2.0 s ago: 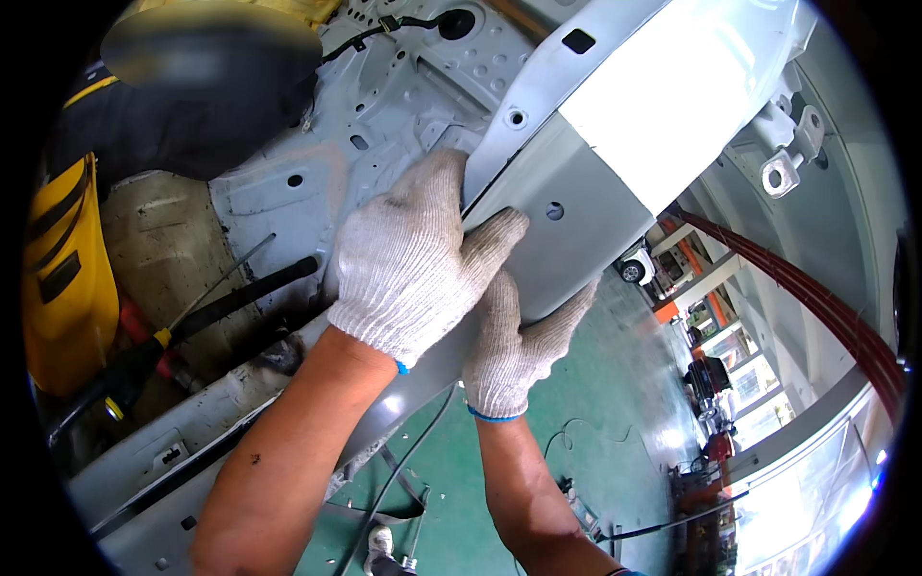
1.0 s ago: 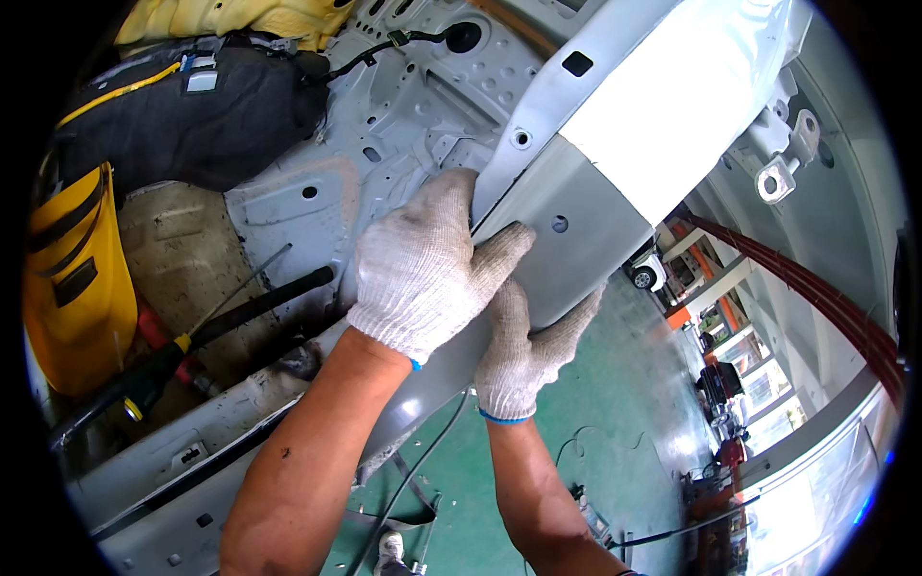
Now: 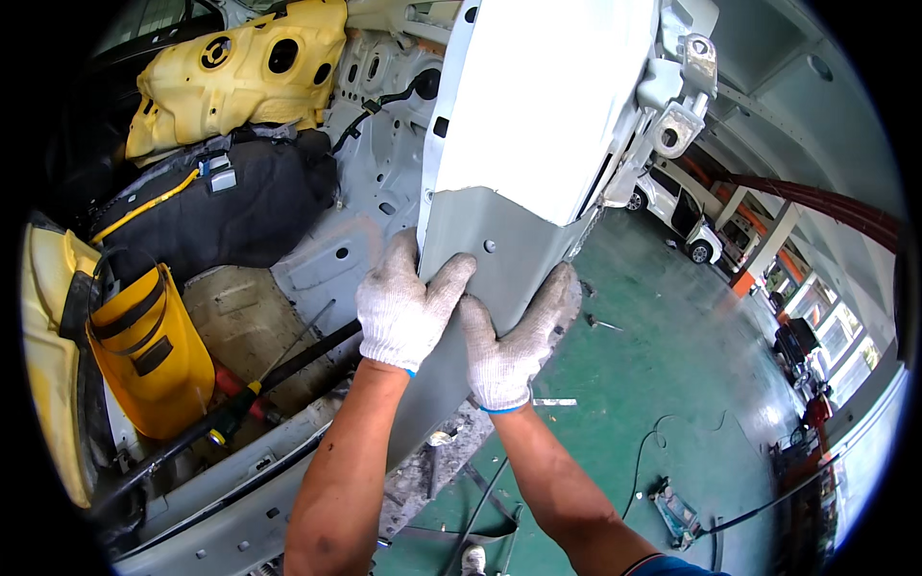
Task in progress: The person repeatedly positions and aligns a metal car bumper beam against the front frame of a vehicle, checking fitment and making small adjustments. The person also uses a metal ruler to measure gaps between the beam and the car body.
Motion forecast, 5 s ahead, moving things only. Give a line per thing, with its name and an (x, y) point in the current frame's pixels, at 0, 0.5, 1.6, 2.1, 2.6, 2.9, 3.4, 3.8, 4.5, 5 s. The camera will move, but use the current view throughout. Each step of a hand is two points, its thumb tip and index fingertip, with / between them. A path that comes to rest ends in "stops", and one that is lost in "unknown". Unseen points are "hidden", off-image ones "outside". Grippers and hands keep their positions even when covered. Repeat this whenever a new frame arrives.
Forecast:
long curved gray metal body panel: (429, 396) (422, 399) (452, 411) (436, 414) (464, 426) (430, 489) (430, 491) (423, 516) (457, 466) (457, 461)
left hand: (465, 261)/(429, 246) (450, 261)/(418, 243) (407, 254)/(361, 230) (375, 270)/(329, 253) (445, 284)/(352, 262) (511, 353)/(455, 333) (526, 366)/(491, 361) (524, 379)/(424, 354) (514, 399)/(408, 395) (529, 403)/(416, 394)
right hand: (467, 305)/(564, 269) (462, 307)/(554, 270) (500, 325)/(555, 269) (492, 320)/(502, 281) (519, 334)/(515, 308) (558, 372)/(537, 348) (552, 383)/(536, 364) (563, 347)/(525, 345) (487, 359)/(465, 327) (502, 356)/(473, 340)

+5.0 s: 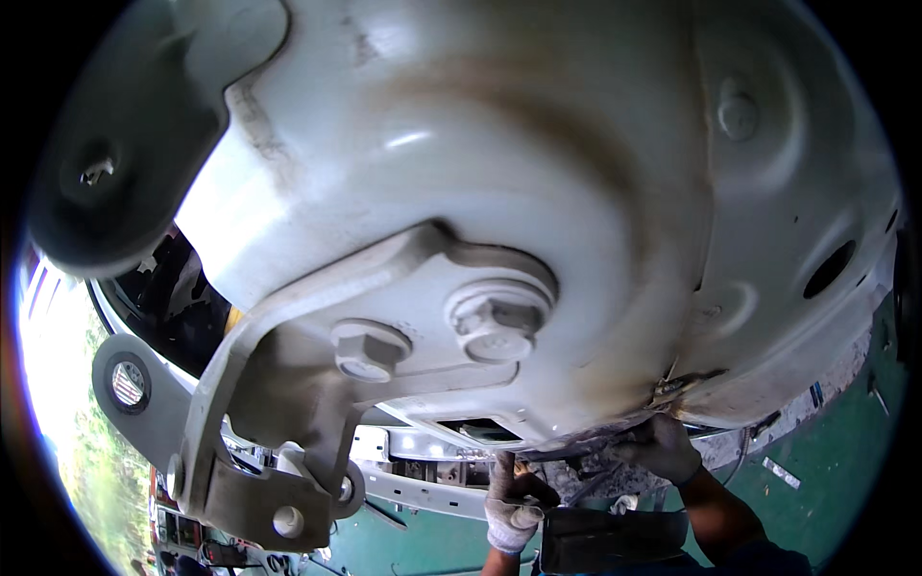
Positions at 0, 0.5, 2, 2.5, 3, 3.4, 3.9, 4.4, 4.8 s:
long curved gray metal body panel: (458, 501) (461, 501) (485, 511) (513, 521) (506, 516) (498, 516) (485, 509) (480, 507) (533, 512)
left hand: (540, 517)/(499, 445) (540, 516)/(500, 444) (569, 510)/(525, 434) (553, 573)/(555, 509) (545, 538)/(535, 502) (527, 520)/(517, 490) (519, 504)/(516, 480) (533, 512)/(524, 486) (507, 501)/(500, 477)
right hand: (611, 458)/(608, 424) (616, 457)/(612, 420) (683, 467)/(656, 467) (684, 512)/(649, 523) (693, 520)/(657, 549) (715, 506)/(687, 536) (652, 511)/(668, 528) (711, 498)/(682, 524) (717, 500)/(685, 518)

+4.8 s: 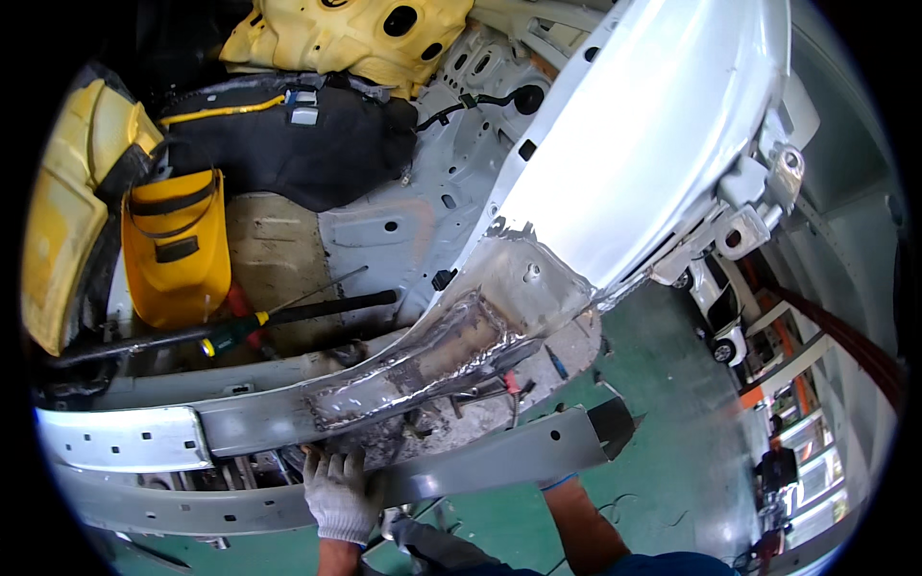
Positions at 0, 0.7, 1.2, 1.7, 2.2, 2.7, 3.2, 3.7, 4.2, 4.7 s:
long curved gray metal body panel: (403, 482) (384, 492) (367, 491) (347, 495) (352, 497) (363, 486) (366, 465) (334, 451) (336, 436) (332, 422)
left hand: (378, 477)/(357, 450) (348, 487)/(328, 464) (336, 488)/(318, 465) (296, 490)/(277, 467) (171, 514)/(148, 529) (165, 512)/(160, 490) (151, 497)/(151, 480) (133, 485)/(137, 464) (123, 480)/(128, 459) (116, 469)/(122, 448)
right hand: (563, 414)/(548, 433) (564, 420)/(546, 437) (549, 416)/(529, 425) (542, 416)/(528, 430) (547, 412)/(532, 398) (553, 394)/(533, 382) (568, 362)/(541, 349) (574, 345)/(550, 322) (548, 335)/(534, 317) (540, 324)/(526, 307)

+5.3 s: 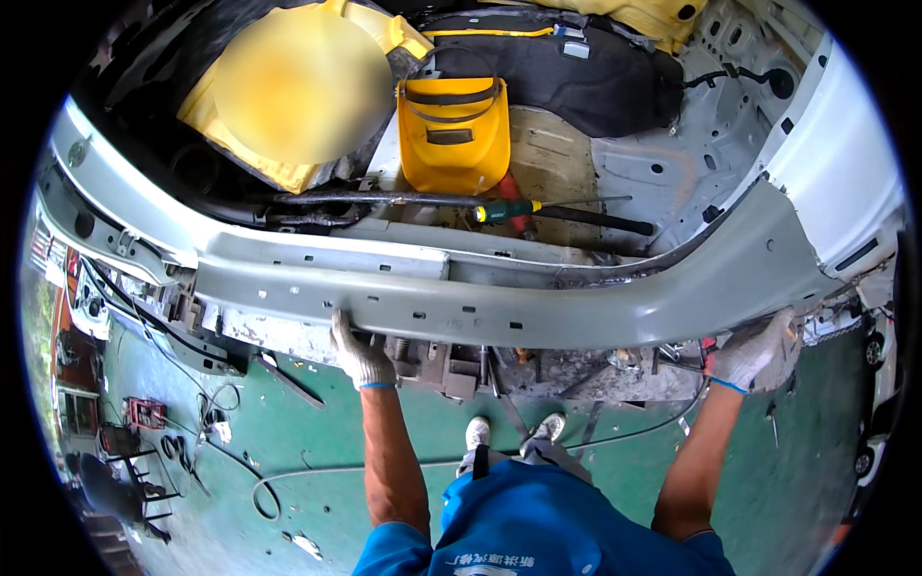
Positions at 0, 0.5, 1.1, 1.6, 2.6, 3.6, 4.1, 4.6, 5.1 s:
long curved gray metal body panel: (569, 317) (555, 312) (555, 306) (553, 327) (552, 325) (555, 304) (553, 300) (550, 299) (580, 309)
left hand: (334, 314)/(337, 307) (337, 305)/(339, 300) (353, 289)/(344, 288) (343, 343)/(332, 336) (347, 337)/(339, 332) (351, 294)/(341, 296) (356, 272)/(345, 281) (353, 262)/(368, 264) (355, 257)/(358, 256)
right hand: (790, 311)/(778, 291) (794, 311)/(786, 293) (791, 312)/(782, 294) (792, 318)/(789, 296) (792, 320)/(790, 299) (796, 314)/(788, 291) (796, 313)/(788, 289) (774, 305)/(781, 307) (740, 297)/(805, 312)

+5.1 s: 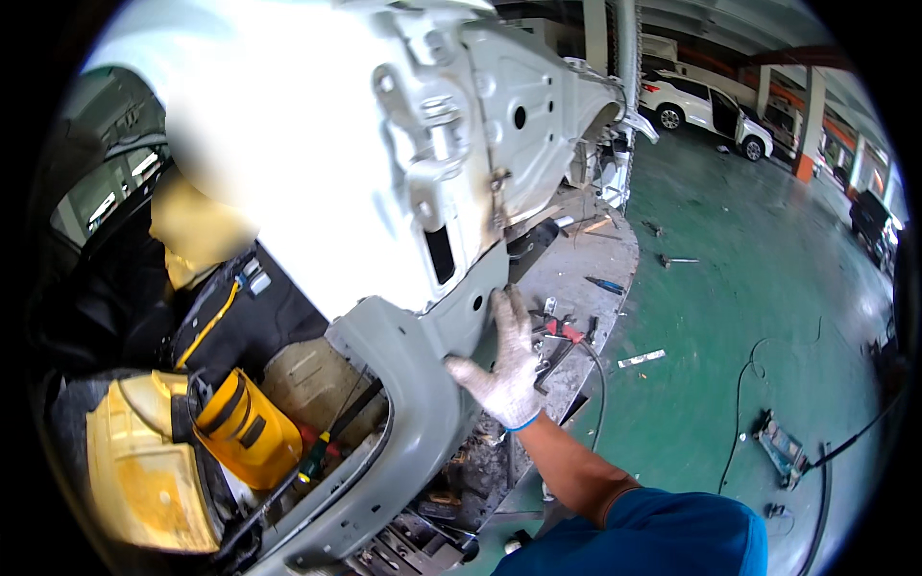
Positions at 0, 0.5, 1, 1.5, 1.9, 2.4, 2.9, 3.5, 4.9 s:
long curved gray metal body panel: (403, 468) (393, 472) (395, 473) (394, 471) (404, 469) (393, 472) (385, 462) (388, 459) (398, 469)
left hand: (288, 558)/(290, 555) (281, 561)/(284, 555) (280, 568)/(285, 556) (273, 563)/(278, 548) (280, 561)/(284, 543) (283, 569)/(289, 557) outside/(305, 574) outside (288, 567)/(292, 564)
right hand: (444, 363)/(504, 290) (425, 370)/(484, 287) (445, 371)/(503, 284) (437, 370)/(498, 283) (432, 361)/(503, 283) (424, 381)/(492, 293) (475, 335)/(505, 283) (465, 353)/(516, 287) (432, 371)/(499, 290)

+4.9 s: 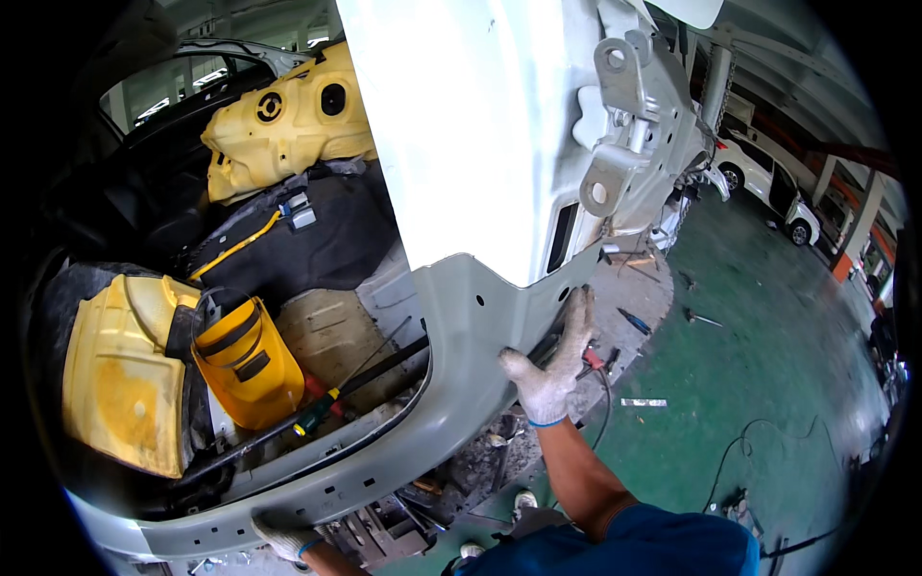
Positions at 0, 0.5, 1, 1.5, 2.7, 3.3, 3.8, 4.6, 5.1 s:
left hand: (251, 513)/(256, 510) (249, 514)/(250, 501) (250, 511)/(254, 501) (256, 514)/(261, 528) (252, 504)/(256, 497) (249, 506)/(255, 498) (250, 503)/(256, 496) stops
right hand: (488, 356)/(579, 296) (489, 352)/(579, 288) (489, 350)/(583, 289) (530, 323)/(596, 275) (512, 330)/(580, 279) (553, 294)/(560, 266) (554, 288)/(547, 270) (553, 287)/(551, 269) (566, 319)/(560, 296)

